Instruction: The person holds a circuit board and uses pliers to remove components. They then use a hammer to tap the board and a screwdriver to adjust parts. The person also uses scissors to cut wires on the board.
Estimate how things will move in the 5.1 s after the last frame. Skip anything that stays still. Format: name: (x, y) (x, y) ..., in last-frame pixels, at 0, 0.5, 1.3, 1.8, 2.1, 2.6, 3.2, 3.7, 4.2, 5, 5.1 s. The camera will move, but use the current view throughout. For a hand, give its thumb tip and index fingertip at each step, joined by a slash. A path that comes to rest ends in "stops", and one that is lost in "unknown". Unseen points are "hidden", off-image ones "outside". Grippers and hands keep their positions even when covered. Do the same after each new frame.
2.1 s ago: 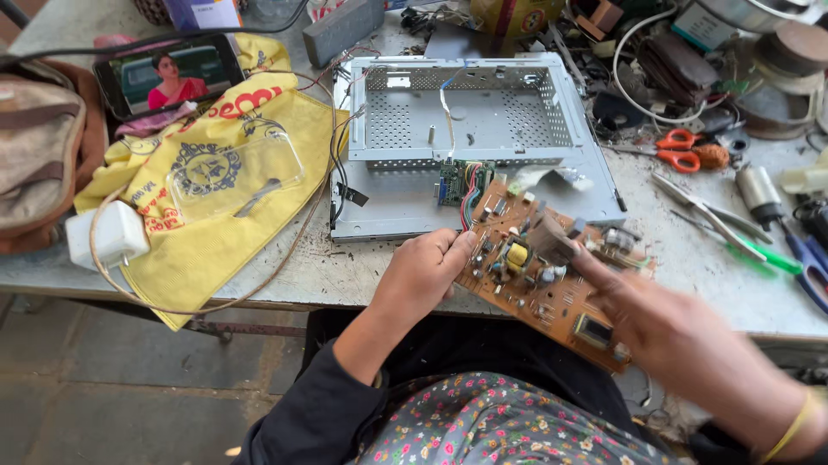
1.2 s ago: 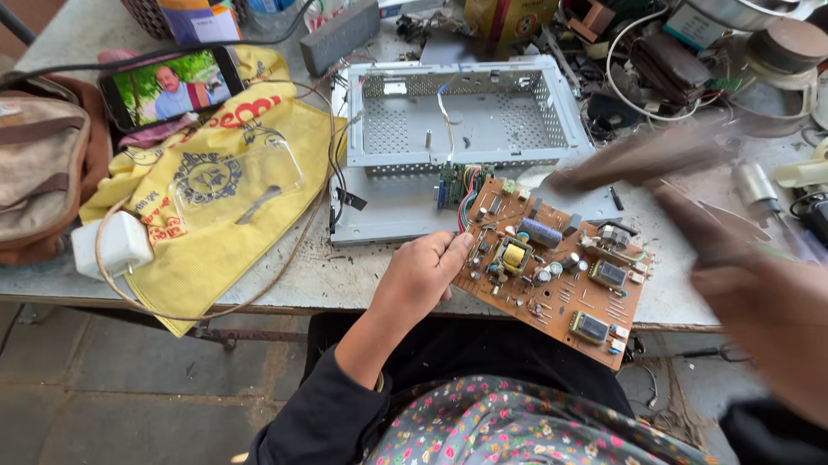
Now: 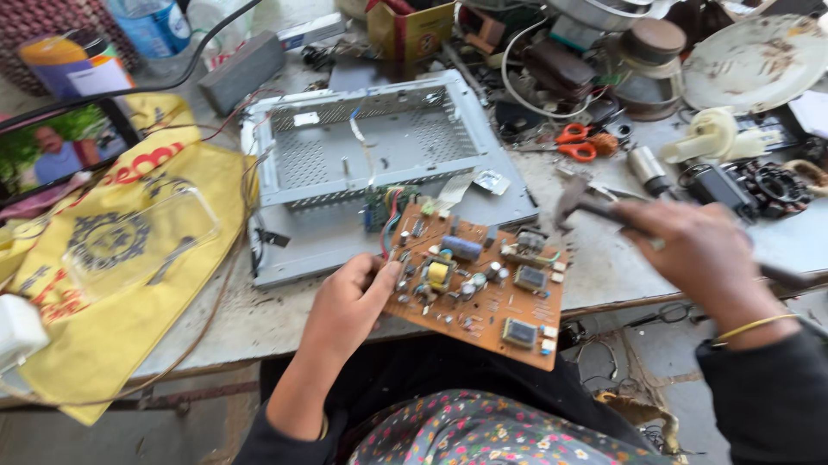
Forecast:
brown circuit board: (474, 284) (470, 284) (421, 296) (460, 296) (469, 297) (470, 293) (474, 286) (452, 292) (455, 294) (478, 301) (482, 294)
claw hammer: (621, 217) (601, 210) stops
small copper-coloured component: hidden hidden hidden hidden (527, 189) (498, 170) stops
left hand: (395, 267)/(392, 281) (388, 266)/(388, 277) (320, 253)/(343, 260) (358, 264)/(370, 265) (369, 266)/(384, 272) (385, 274)/(392, 275) (391, 269)/(389, 275) (369, 270)/(371, 270) (374, 267)/(382, 271) (389, 270)/(386, 270) (390, 272)/(387, 277)
right hand: (620, 234)/(618, 205) (630, 200)/(619, 184) (547, 268)/(537, 242) (543, 256)/(536, 240) (538, 192)/(530, 189) (516, 171)/(513, 161) (554, 186)/(554, 179) (658, 209)/(664, 202) (631, 207)/(633, 199) (635, 212)/(639, 199) (614, 201)/(619, 185)

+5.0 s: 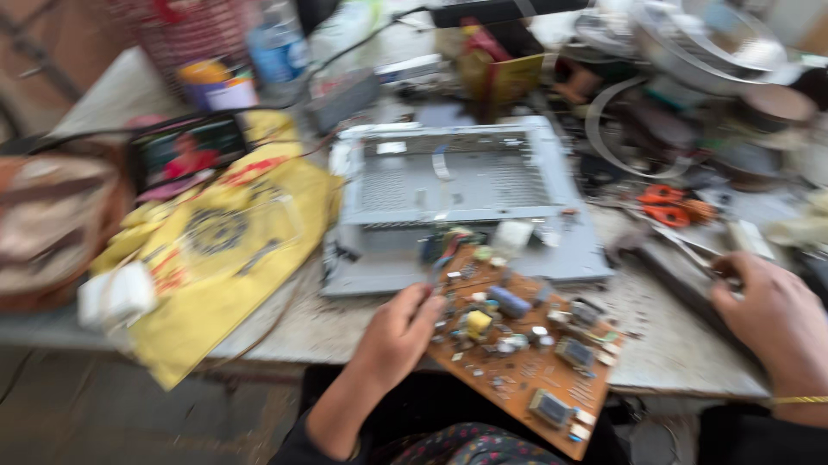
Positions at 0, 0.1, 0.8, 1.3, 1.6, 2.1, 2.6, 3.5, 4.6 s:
brown circuit board: (525, 346) (531, 340) (527, 338) (535, 333) (539, 333) (535, 328) (534, 328) (535, 327) (512, 320)
claw hammer: (686, 287) (686, 287) (686, 287) (671, 260) (708, 300) (558, 333) (631, 288) (781, 266) (699, 283)
metal pliers: (692, 248) (689, 244) (690, 220) (669, 228) stops
left hand: (441, 297)/(438, 296) (442, 300)/(437, 303) (444, 296)/(440, 286) (450, 296)/(435, 313) (455, 294)/(437, 321) (457, 292)/(440, 319) (453, 292)/(438, 320) (453, 288)/(443, 312) (437, 287)/(432, 307)
right hand: (717, 282)/(724, 269) (694, 266)/(702, 250) (724, 246)/(740, 238) (692, 283)/(712, 276) (710, 353)/(711, 315) (636, 397)/(618, 324) (648, 360)/(623, 304) (634, 355)/(616, 312) (683, 305)/(697, 269)

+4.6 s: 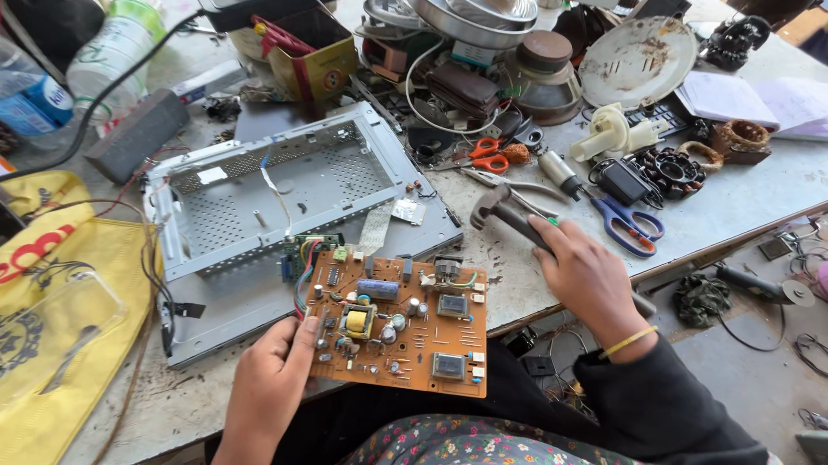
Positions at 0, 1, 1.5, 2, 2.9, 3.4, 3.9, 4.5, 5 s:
brown circuit board: (399, 323) (406, 322) (414, 316) (410, 319) (414, 314) (412, 316) (406, 319) (412, 326) (409, 326)
claw hammer: (533, 232) (494, 258) stops
blue-handled scissors: (618, 220) (640, 215) (516, 335) (481, 316) (502, 326) (494, 324) (508, 317) (486, 295) (453, 304)
right hand: (534, 251)/(534, 217) (638, 242)/(644, 216) (554, 368)/(512, 328) (531, 347)/(473, 311) (541, 359)/(498, 328) (529, 355)/(485, 321) (543, 357)/(510, 314) (515, 300)/(494, 280) (476, 350)/(454, 271)

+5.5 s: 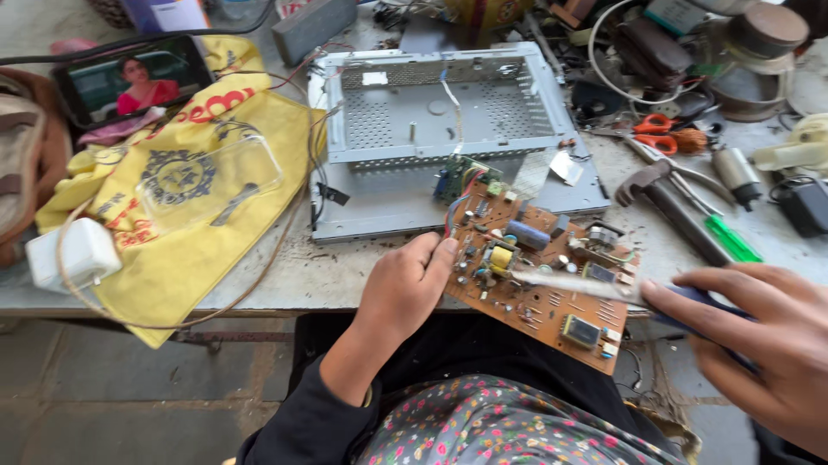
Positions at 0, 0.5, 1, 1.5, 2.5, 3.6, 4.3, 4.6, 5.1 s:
brown circuit board: (541, 274) (547, 272) (545, 268) (545, 271) (542, 273) (549, 274) (540, 290) (530, 291) (543, 261)
blue-handled scissors: (647, 294) (647, 276) (642, 292) (639, 294) (622, 336) (628, 332) (657, 316) (639, 318) (785, 187)
left hand: (450, 243)/(437, 264) (457, 242)/(439, 269) (454, 241)/(450, 262) (455, 240)/(448, 267) (453, 237)/(462, 268) (459, 243)/(464, 254) (455, 249)/(465, 253) (444, 246)/(455, 248) (437, 228)/(460, 238)
right hand: (696, 336)/(647, 283) (712, 312)/(642, 261) (703, 345)/(644, 282) (690, 339)/(638, 283) (624, 363)/(630, 332) (660, 386)/(651, 296) (686, 331)/(646, 297) (674, 339)/(623, 324) (776, 233)/(771, 194)

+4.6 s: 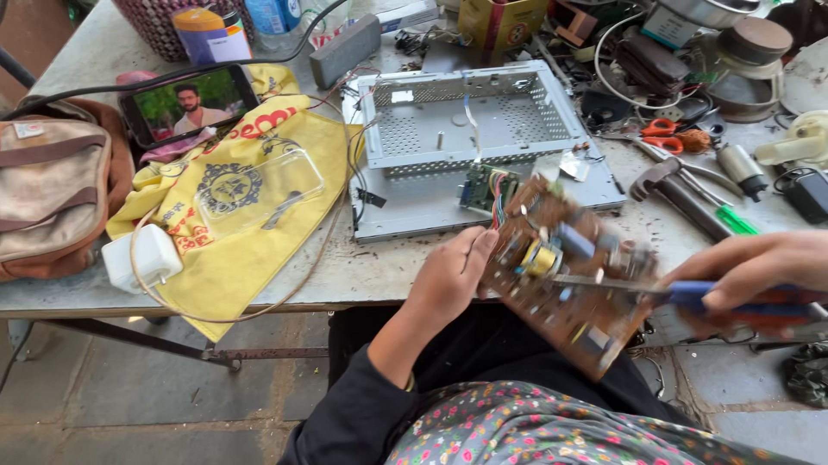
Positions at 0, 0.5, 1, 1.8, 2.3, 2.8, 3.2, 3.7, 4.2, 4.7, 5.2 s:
brown circuit board: (572, 271) (581, 247) (585, 252) (601, 241) (589, 248) (593, 247) (606, 248) (600, 243) (605, 240) (615, 233) (590, 241)
blue-handled scissors: (673, 292) (792, 181) (762, 211) stops
left hand: (492, 233)/(498, 238) (481, 220)/(499, 231) (530, 244)/(493, 215) (553, 255)/(555, 234) (540, 254)/(539, 240) (531, 248)/(530, 237) (559, 243)/(581, 225) (561, 254)/(569, 248) (567, 260)/(570, 245) (549, 257)/(537, 225) (531, 258)/(521, 278)
right hand: (706, 310)/(655, 305) (788, 224)/(780, 189) (624, 303)/(626, 244) (597, 324)/(594, 282) (589, 324)/(587, 286) (603, 319)/(594, 280) (603, 319)/(595, 283) (603, 316)/(597, 279) (608, 315)/(601, 279) (697, 258)/(707, 233) (739, 259)/(750, 231)

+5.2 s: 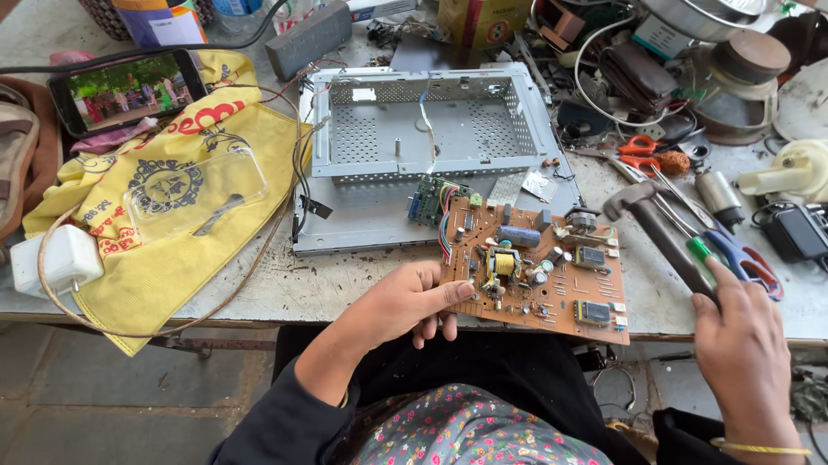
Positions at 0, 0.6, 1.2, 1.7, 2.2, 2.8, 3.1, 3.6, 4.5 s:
claw hammer: (673, 248) (760, 210) (590, 259) (611, 249) (772, 224) (590, 282) (626, 280) (693, 276) (669, 283)
left hand: (470, 284)/(462, 302) (459, 281)/(448, 313) (462, 281)/(448, 313) (461, 280)/(447, 315) (459, 282)/(443, 317) (459, 282)/(441, 316) (458, 284)/(440, 318) (460, 283)/(441, 317) (475, 225)/(458, 222)
right hand: (701, 295)/(716, 266) (703, 348)/(719, 287) (656, 354)/(648, 293) (689, 337)/(688, 277) (691, 355)/(700, 299) (651, 387)/(646, 342) (702, 380)/(706, 333) (694, 348)/(723, 286) (721, 267)/(730, 253)

